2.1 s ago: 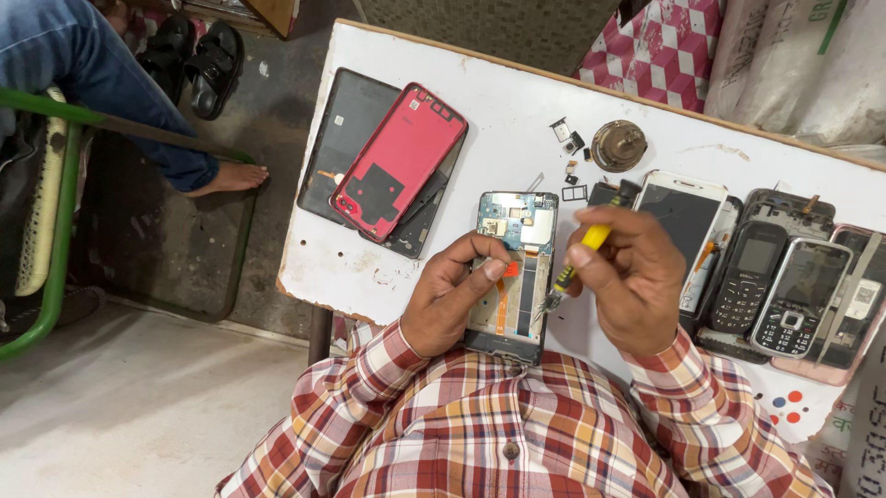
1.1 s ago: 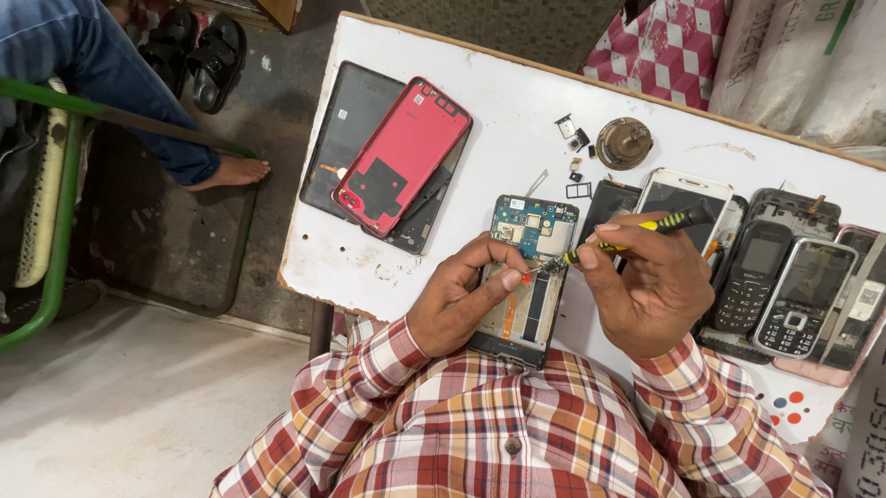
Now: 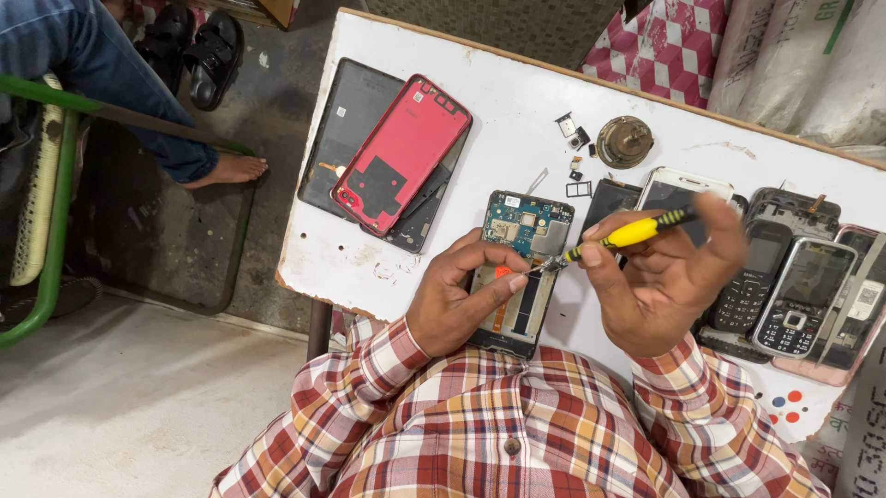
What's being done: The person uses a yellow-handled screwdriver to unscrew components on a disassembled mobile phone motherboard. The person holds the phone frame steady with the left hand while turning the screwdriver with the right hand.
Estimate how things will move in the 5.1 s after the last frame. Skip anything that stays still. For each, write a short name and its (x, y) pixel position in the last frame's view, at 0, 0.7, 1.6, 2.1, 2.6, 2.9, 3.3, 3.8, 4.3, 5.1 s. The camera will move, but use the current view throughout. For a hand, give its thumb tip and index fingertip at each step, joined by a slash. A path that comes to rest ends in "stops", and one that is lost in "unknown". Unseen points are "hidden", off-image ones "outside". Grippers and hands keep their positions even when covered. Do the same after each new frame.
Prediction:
yellow and black screwdriver: (626, 237) (623, 249) (594, 274) (623, 236) (594, 239) (593, 237) (594, 234) (595, 229) (598, 206) (598, 208)
left hand: (520, 283)/(523, 270) (520, 283)/(522, 268) (517, 279)/(517, 266) (501, 261)/(499, 239) (493, 248)/(487, 216) (493, 248)/(488, 219) (495, 248)/(493, 222) (492, 250)/(505, 236) (500, 261)/(512, 242) (513, 270)/(511, 257)
right hand: (597, 246)/(702, 199) (595, 253)/(723, 199) (558, 278)/(635, 246) (607, 246)/(712, 197) (575, 252)/(660, 198) (574, 249)/(656, 192) (578, 246)/(658, 189) (580, 239)/(662, 176) (601, 206)/(658, 137) (596, 211)/(664, 139)

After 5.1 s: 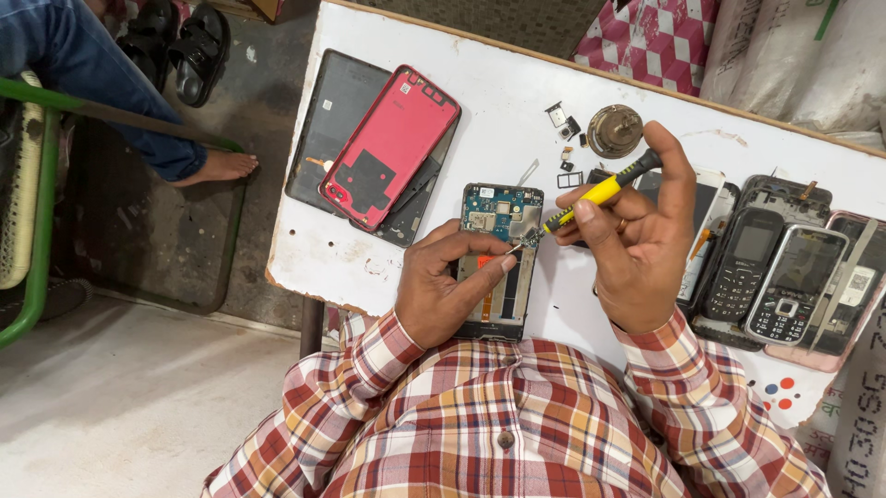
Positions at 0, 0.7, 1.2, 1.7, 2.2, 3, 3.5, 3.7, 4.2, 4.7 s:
yellow and black screwdriver: (590, 201) (589, 244) (604, 219) (584, 221) (597, 217) (612, 223) (606, 229) (604, 234) (601, 237) (594, 248)
right hand: (588, 204)/(655, 129) (569, 257)/(672, 212) (588, 228)/(676, 167) (571, 233)/(638, 166) (585, 226)/(657, 159) (595, 232)/(681, 173) (588, 240)/(672, 183) (587, 244)/(674, 187) (581, 248)/(668, 194) (564, 258)/(653, 208)

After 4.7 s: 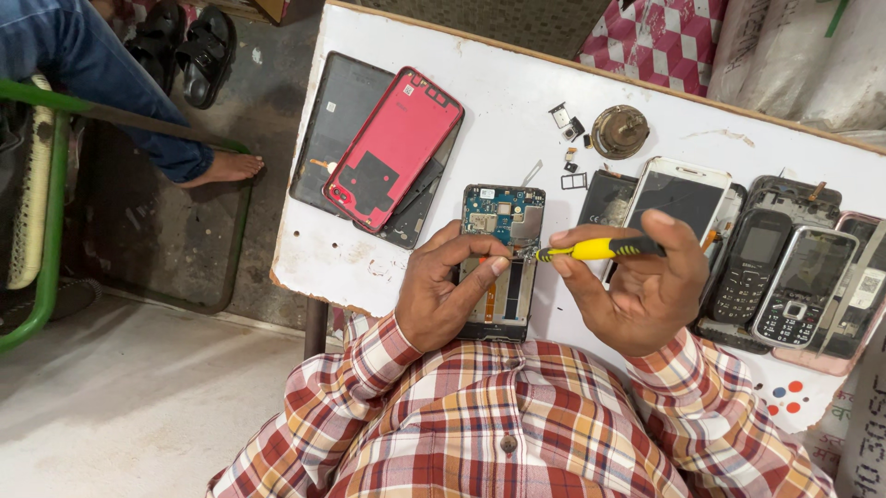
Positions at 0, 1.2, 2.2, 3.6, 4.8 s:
left hand: (500, 263)/(504, 254) (507, 270)/(498, 247) (506, 272)/(498, 245) (484, 248)/(492, 229) (500, 258)/(501, 239)
right hand: (563, 259)/(652, 209) (569, 250)/(664, 203) (573, 251)/(667, 202) (557, 245)/(633, 210) (556, 255)/(628, 224)

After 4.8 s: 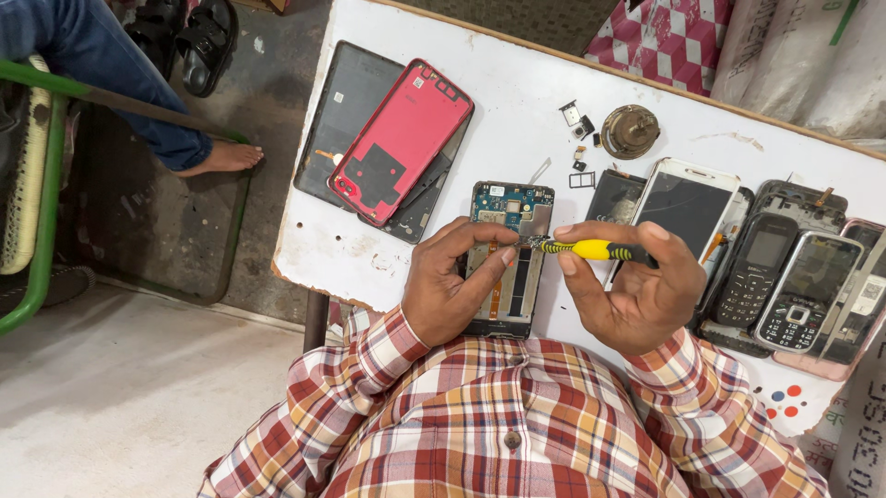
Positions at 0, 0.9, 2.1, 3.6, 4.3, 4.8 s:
yellow and black screwdriver: (590, 249) (592, 243) (592, 237) (577, 226) (570, 232) (600, 224)
left hand: (509, 255)/(511, 237) (508, 254)/(510, 235) (506, 252)/(486, 174) (521, 263)/(503, 222) (518, 258)/(500, 212) (500, 282)/(491, 243)
right hand: (567, 254)/(647, 224) (569, 248)/(652, 211) (571, 241)/(646, 210) (560, 231)/(614, 188) (554, 236)/(600, 193) (589, 229)/(661, 178)

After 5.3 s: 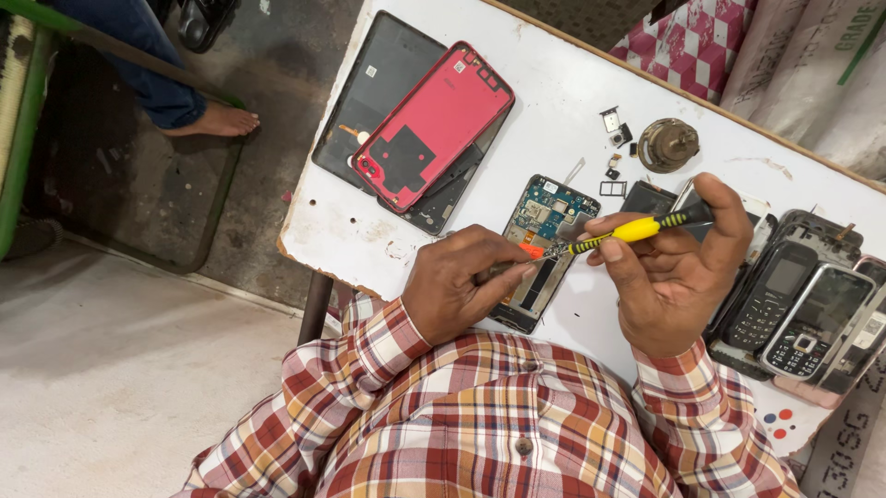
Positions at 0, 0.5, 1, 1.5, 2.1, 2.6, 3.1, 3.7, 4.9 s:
yellow and black screwdriver: (630, 231) (625, 238) (623, 241) (611, 247) (608, 249) (613, 248) (610, 246) (605, 245) (590, 226)
left hand: (526, 272)/(525, 258) (526, 271)/(524, 261) (524, 263)/(520, 232) stops
right hand: (613, 239)/(694, 188) (604, 249)/(685, 198) (601, 247)/(671, 207) (588, 251)/(651, 215) (584, 251)/(644, 225) (590, 251)/(654, 219) (586, 249)/(649, 218) (583, 248)/(641, 218) (568, 242)/(606, 197)

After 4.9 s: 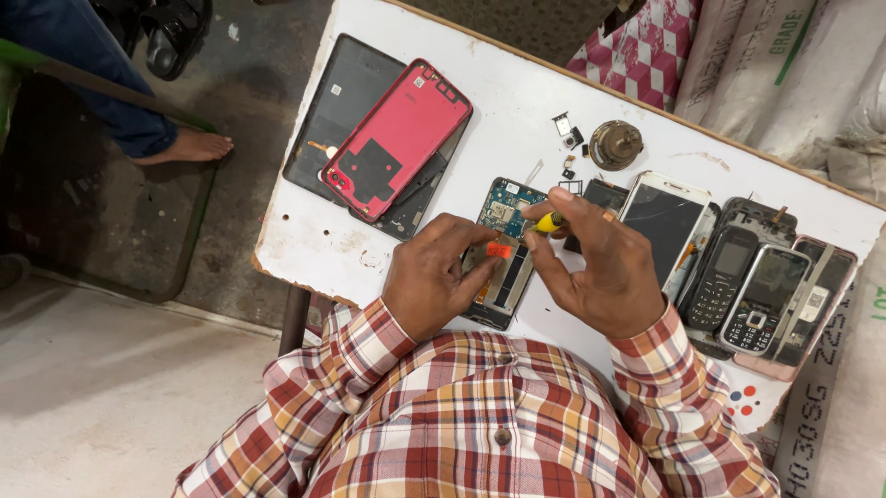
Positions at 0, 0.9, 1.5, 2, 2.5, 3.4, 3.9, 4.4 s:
yellow and black screwdriver: (547, 224) (557, 221) (563, 221) (564, 220) (561, 213) (580, 204) stops
disassembled phone with exposed blue motherboard: (504, 253) (508, 251) (512, 255) (511, 257) (514, 250) (521, 247) stops
left hand: (493, 264)/(491, 234) (498, 262)/(496, 234) (502, 263)/(498, 235) (507, 306)/(499, 253) (490, 326)/(489, 266) (503, 324)/(492, 264) stops
right hand: (530, 241)/(557, 196) (532, 234)/(572, 186) (533, 237)/(576, 186) (536, 243)/(583, 186) (529, 235)/(586, 176) (554, 227)/(607, 163) stops

